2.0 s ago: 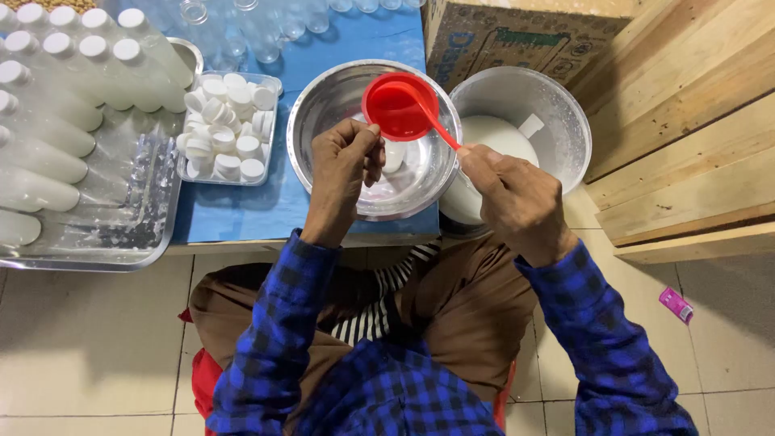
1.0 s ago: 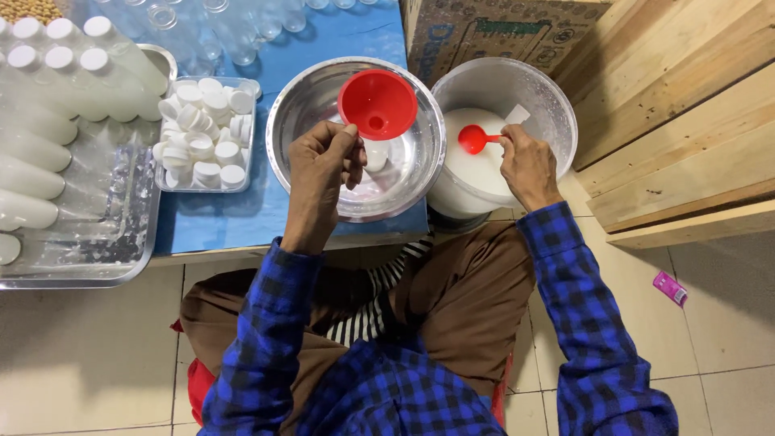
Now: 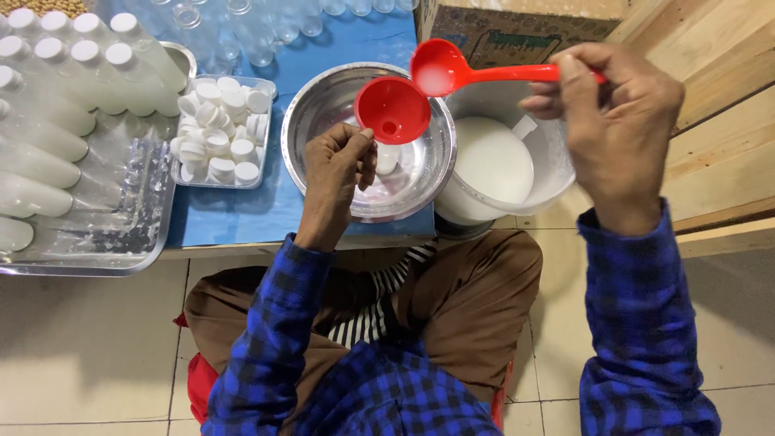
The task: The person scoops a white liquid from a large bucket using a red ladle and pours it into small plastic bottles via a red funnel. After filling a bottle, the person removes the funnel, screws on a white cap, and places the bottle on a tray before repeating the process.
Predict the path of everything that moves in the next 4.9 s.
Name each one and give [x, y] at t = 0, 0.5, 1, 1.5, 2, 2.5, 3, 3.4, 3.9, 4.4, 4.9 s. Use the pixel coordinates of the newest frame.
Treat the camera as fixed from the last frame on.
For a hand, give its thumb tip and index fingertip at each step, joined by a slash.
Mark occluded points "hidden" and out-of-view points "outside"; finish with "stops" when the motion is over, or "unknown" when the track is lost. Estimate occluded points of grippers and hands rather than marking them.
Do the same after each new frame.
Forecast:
red ladle: [478, 74] [412, 106] [414, 110] [502, 136] [494, 145] [499, 142] [509, 74] [421, 103] [413, 110] [419, 105] [503, 142]
right hand: [560, 62]/[553, 61] [461, 146]/[446, 128] [466, 150]/[448, 145] [524, 132]/[527, 129] [509, 142]/[511, 140] [530, 138]/[525, 136] [595, 57]/[587, 60] [462, 119]/[454, 112] [465, 145]/[448, 144] [477, 143]/[454, 138] [526, 139]/[525, 136]

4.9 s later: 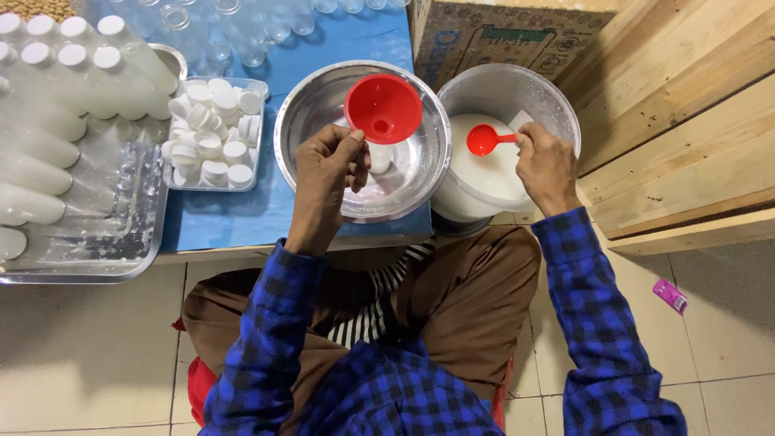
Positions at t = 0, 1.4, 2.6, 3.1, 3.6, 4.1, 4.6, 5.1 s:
red ladle: [496, 139] [495, 85] [487, 91] [492, 144] [491, 146] [494, 137] [451, 73] [399, 108]
right hand: [519, 136]/[519, 133] [570, 77]/[564, 74] [529, 112]/[526, 106] [517, 141]/[515, 141] [514, 141]/[512, 142] [533, 130]/[528, 130] [527, 70]/[527, 63] [454, 147]/[429, 143]

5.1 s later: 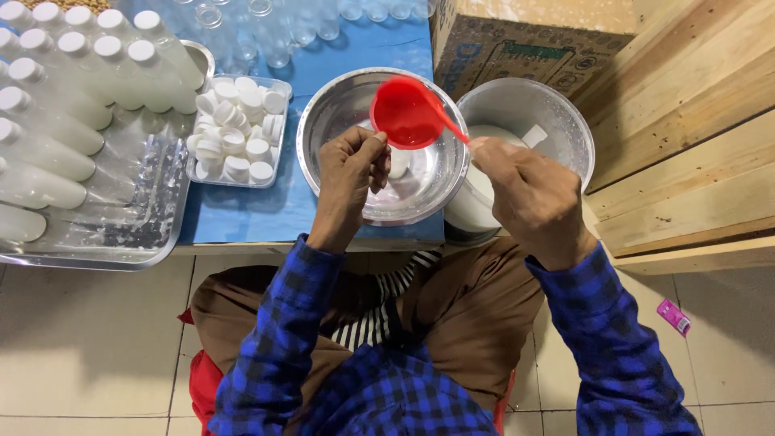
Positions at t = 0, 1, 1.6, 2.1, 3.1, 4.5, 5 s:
red ladle: [434, 109] [511, 151] [509, 154] [528, 107] [456, 89] [508, 160] [528, 117]
right hand: [485, 150]/[461, 145] [531, 149]/[533, 147] [534, 148]/[531, 149] [596, 103]/[591, 99] [519, 148]/[505, 141] [536, 153]/[532, 154] [590, 112]/[584, 109]

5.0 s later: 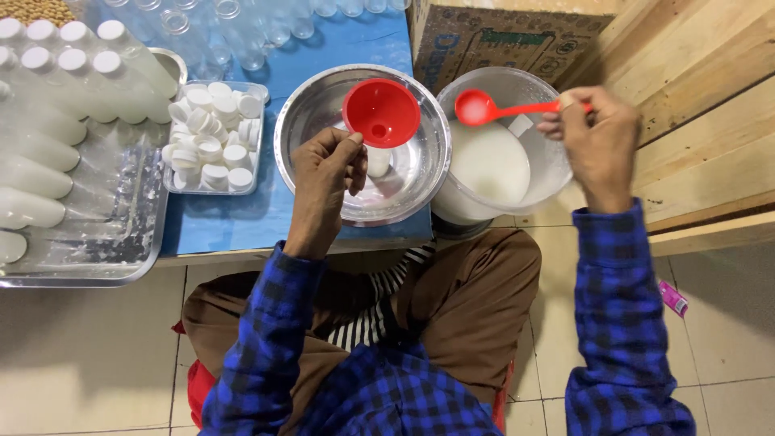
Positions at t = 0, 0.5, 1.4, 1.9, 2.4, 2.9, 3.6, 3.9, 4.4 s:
red ladle: [504, 110] [409, 96] [463, 75] [491, 151] [490, 153] [502, 134] [417, 90] [403, 99] [408, 114]
right hand: [565, 102]/[559, 99] [466, 116]/[464, 105] [528, 124]/[520, 107] [513, 147]/[514, 146] [512, 149]/[511, 148] [543, 133]/[535, 132] [470, 103]/[472, 90] [448, 131]/[439, 124] [445, 147]/[441, 131]

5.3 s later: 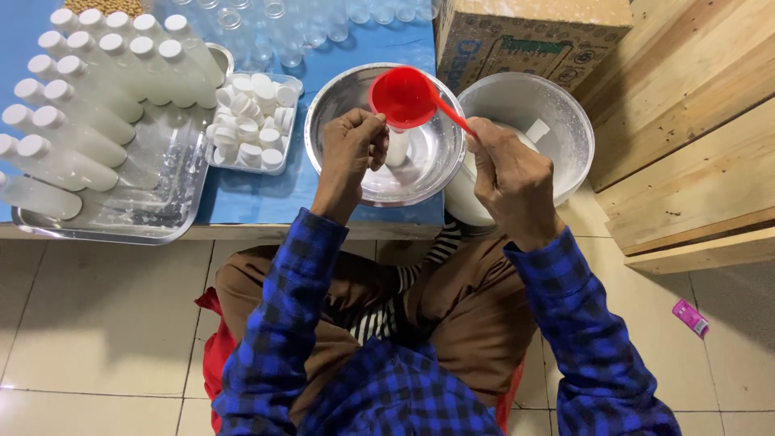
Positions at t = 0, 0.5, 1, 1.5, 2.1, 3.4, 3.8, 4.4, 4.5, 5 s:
red ladle: [434, 99] [429, 103] [429, 103] [433, 97] [479, 75] [503, 129] [498, 73] [426, 98] [428, 102] [503, 143]
right hand: [470, 138]/[468, 125] [469, 142]/[466, 127] [470, 144]/[467, 130] [482, 140]/[480, 128] [532, 125]/[532, 113] [545, 122]/[540, 123] [571, 66]/[567, 69] [464, 133]/[453, 120] [471, 136]/[461, 125] [529, 138]/[528, 137]

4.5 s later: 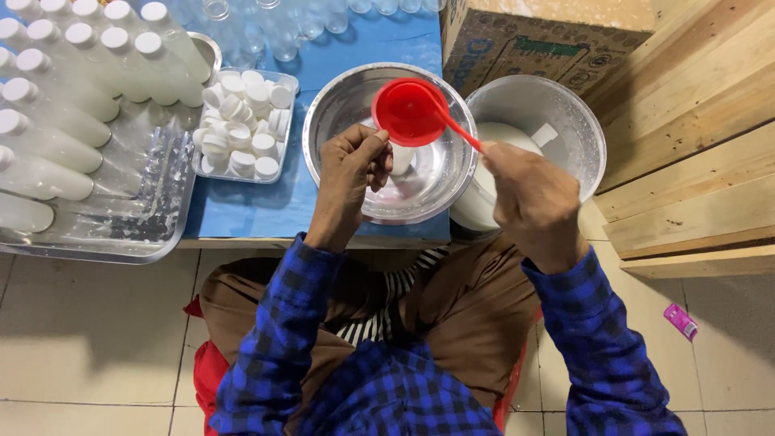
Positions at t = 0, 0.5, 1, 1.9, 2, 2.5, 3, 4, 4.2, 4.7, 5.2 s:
red ladle: [442, 116] [509, 148] [504, 155] [493, 83] [464, 85] [441, 116] [523, 87] [528, 134] [528, 102] [439, 113] [436, 117]
right hand: [489, 154]/[478, 143] [536, 145]/[535, 143] [525, 152]/[525, 151] [576, 84]/[573, 85] [523, 109]/[531, 94] [486, 152]/[472, 140] [574, 126]/[569, 117] [582, 132]/[574, 131] [604, 99]/[599, 100] [480, 150]/[472, 134] [484, 154]/[471, 147]

